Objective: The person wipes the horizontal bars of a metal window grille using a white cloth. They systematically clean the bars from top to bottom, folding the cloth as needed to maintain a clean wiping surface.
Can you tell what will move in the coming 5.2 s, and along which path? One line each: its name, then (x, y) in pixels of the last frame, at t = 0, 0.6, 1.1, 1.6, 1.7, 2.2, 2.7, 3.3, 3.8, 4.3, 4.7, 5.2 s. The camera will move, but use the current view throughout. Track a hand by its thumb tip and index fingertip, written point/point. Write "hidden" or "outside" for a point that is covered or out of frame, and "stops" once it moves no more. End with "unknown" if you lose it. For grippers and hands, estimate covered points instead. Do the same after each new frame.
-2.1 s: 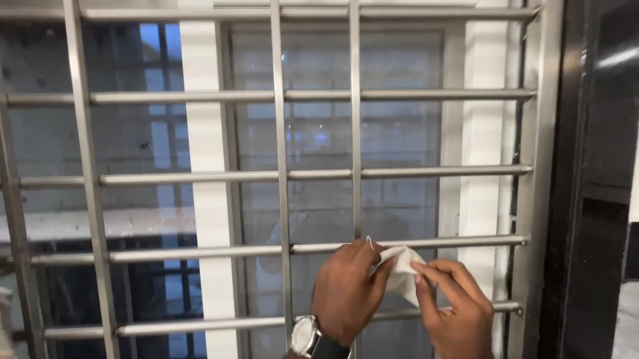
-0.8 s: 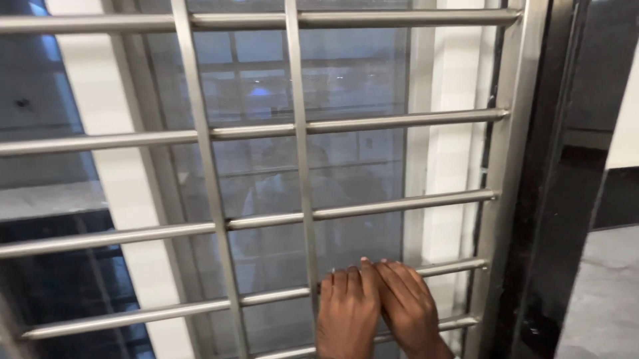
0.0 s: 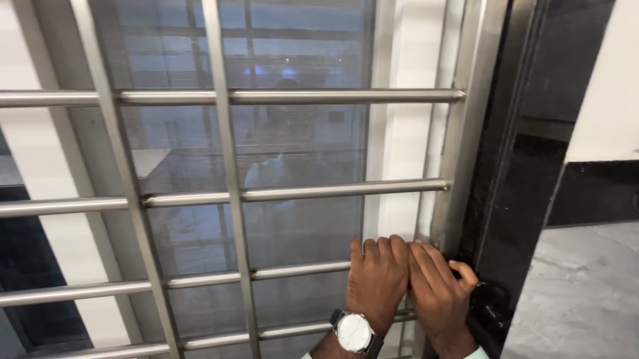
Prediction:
white cloth: hidden hidden (352, 256) (301, 253) (311, 253) (365, 268) (344, 307) (374, 312) (387, 295) (393, 291) (370, 343) (364, 338)
left hand: (396, 259)/(391, 254) (380, 256)/(374, 240) (344, 264)/(341, 242) (297, 259)/(292, 235) (306, 255)/(303, 233) (345, 281)/(350, 254) (343, 314)/(342, 291) (367, 307)/(366, 291) unknown
right hand: (406, 261)/(405, 252) (383, 241)/(388, 234) (350, 258)/(353, 240) (300, 259)/(305, 234) (315, 260)/(316, 234) (388, 274)/(370, 252) (356, 321)/(349, 297) (384, 313)/(373, 291) (389, 302)/(384, 283) (398, 306)/(388, 288) (393, 358)/(376, 329) (368, 338)/(369, 325)

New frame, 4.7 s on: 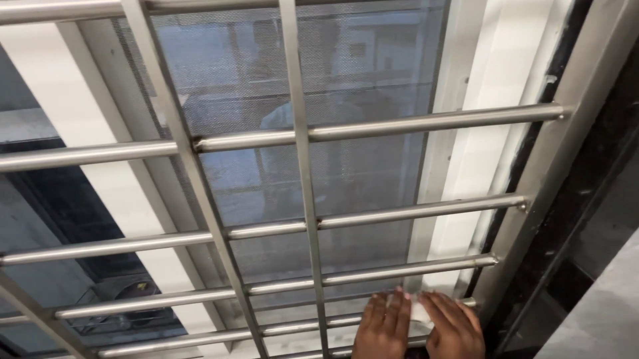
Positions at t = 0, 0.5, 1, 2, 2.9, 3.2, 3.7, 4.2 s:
white cloth: (417, 310) (412, 305) (416, 304) (426, 319) (418, 312) (423, 297) hidden hidden
left hand: (403, 313)/(402, 294) (416, 315)/(409, 295) (420, 307)/(403, 306) (428, 335)/(415, 306) (408, 318)/(396, 308) (429, 322)/(416, 291) (375, 317)/(376, 298) (371, 306)/(363, 299)
right hand: (441, 323)/(423, 294) (415, 303)/(416, 290) (421, 307)/(418, 295) (429, 337)/(419, 302) (422, 320)/(421, 299) (414, 327)/(419, 295) (368, 321)/(375, 305) (346, 314)/(352, 311)

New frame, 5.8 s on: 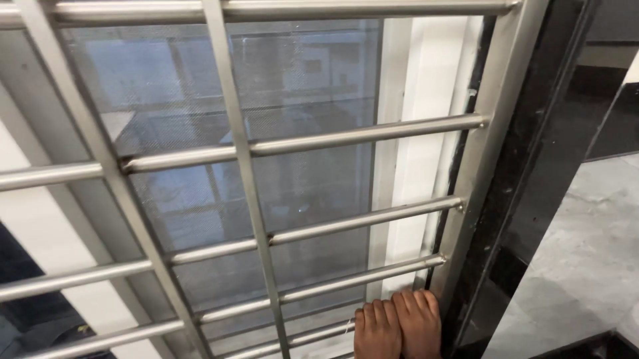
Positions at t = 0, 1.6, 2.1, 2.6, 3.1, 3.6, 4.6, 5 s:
white cloth: hidden outside (288, 358) (284, 356) (270, 324) (272, 314) (275, 335) (275, 347)
right hand: (390, 305)/(394, 300) outside/(308, 333) unknown

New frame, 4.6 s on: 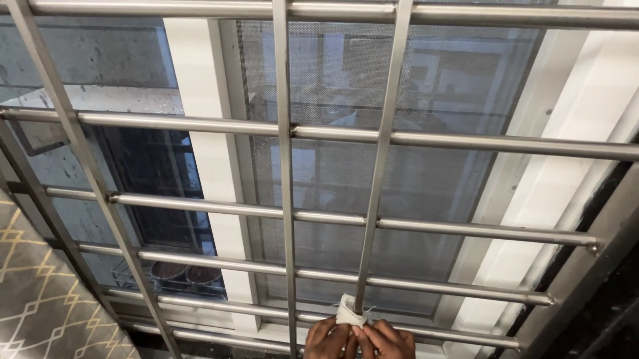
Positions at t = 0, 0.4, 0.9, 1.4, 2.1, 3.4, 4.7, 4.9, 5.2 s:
white cloth: (349, 313) (346, 325) (303, 304) (305, 292) (299, 294) (288, 291) (295, 318) stops
left hand: (354, 332)/(348, 321) (349, 342)/(345, 334) (303, 330)/(294, 315) (279, 319)/(264, 299) (289, 315)/(290, 310) (290, 311)/(265, 291) (294, 333)/(286, 339) (294, 331)/(285, 335) (285, 331)/(274, 305)
right hand: (357, 331)/(361, 325) (355, 340)/(359, 334) (309, 321)/(314, 319) (310, 307)/(316, 297) (297, 305)/(304, 293) (303, 307)/(301, 298) (301, 337)/(302, 329) stops

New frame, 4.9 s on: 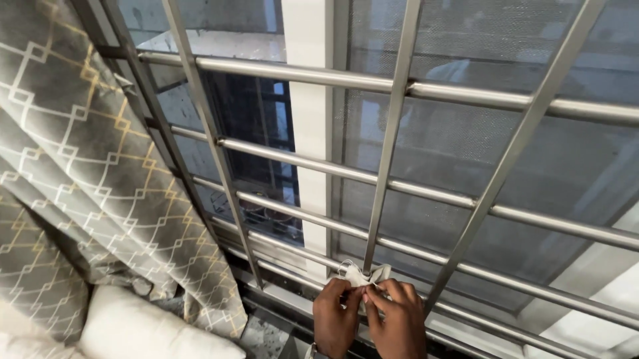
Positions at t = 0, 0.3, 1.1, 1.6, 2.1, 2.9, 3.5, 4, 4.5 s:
white cloth: (361, 278) (360, 280) (324, 240) (287, 230) (254, 221) (336, 246) (325, 251) (329, 254) (313, 221)
left hand: (361, 288)/(352, 290) (352, 286)/(344, 259) (310, 232)/(309, 224) (286, 249)/(290, 224) (264, 237)/(265, 218) (319, 264)/(327, 242) (324, 270)/(317, 245) (318, 242)/(327, 226) (298, 222)/(292, 203)
right hand: (366, 298)/(366, 288) (364, 296)/(365, 289) (323, 263)/(321, 240) (296, 255)/(297, 240) (271, 250)/(272, 232) (333, 271)/(335, 257) (329, 282)/(334, 266) (340, 256)/(367, 232) (345, 240)/(343, 222)

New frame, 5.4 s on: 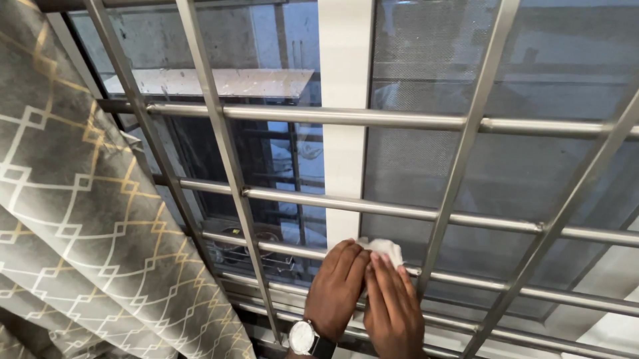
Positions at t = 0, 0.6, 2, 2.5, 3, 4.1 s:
white cloth: (381, 252) hidden (431, 295) (452, 256) (445, 248) (564, 259)
left hand: (366, 278)/(369, 253) (310, 260)/(309, 237) (404, 306)/(415, 284) (427, 284)/(426, 255) (427, 268)/(426, 250) (550, 273)/(542, 253)
right hand: (376, 290)/(368, 273) (327, 266)/(332, 248) (423, 309)/(443, 283) (471, 270)/(474, 262) (446, 261)/(452, 246) (577, 274)/(580, 253)

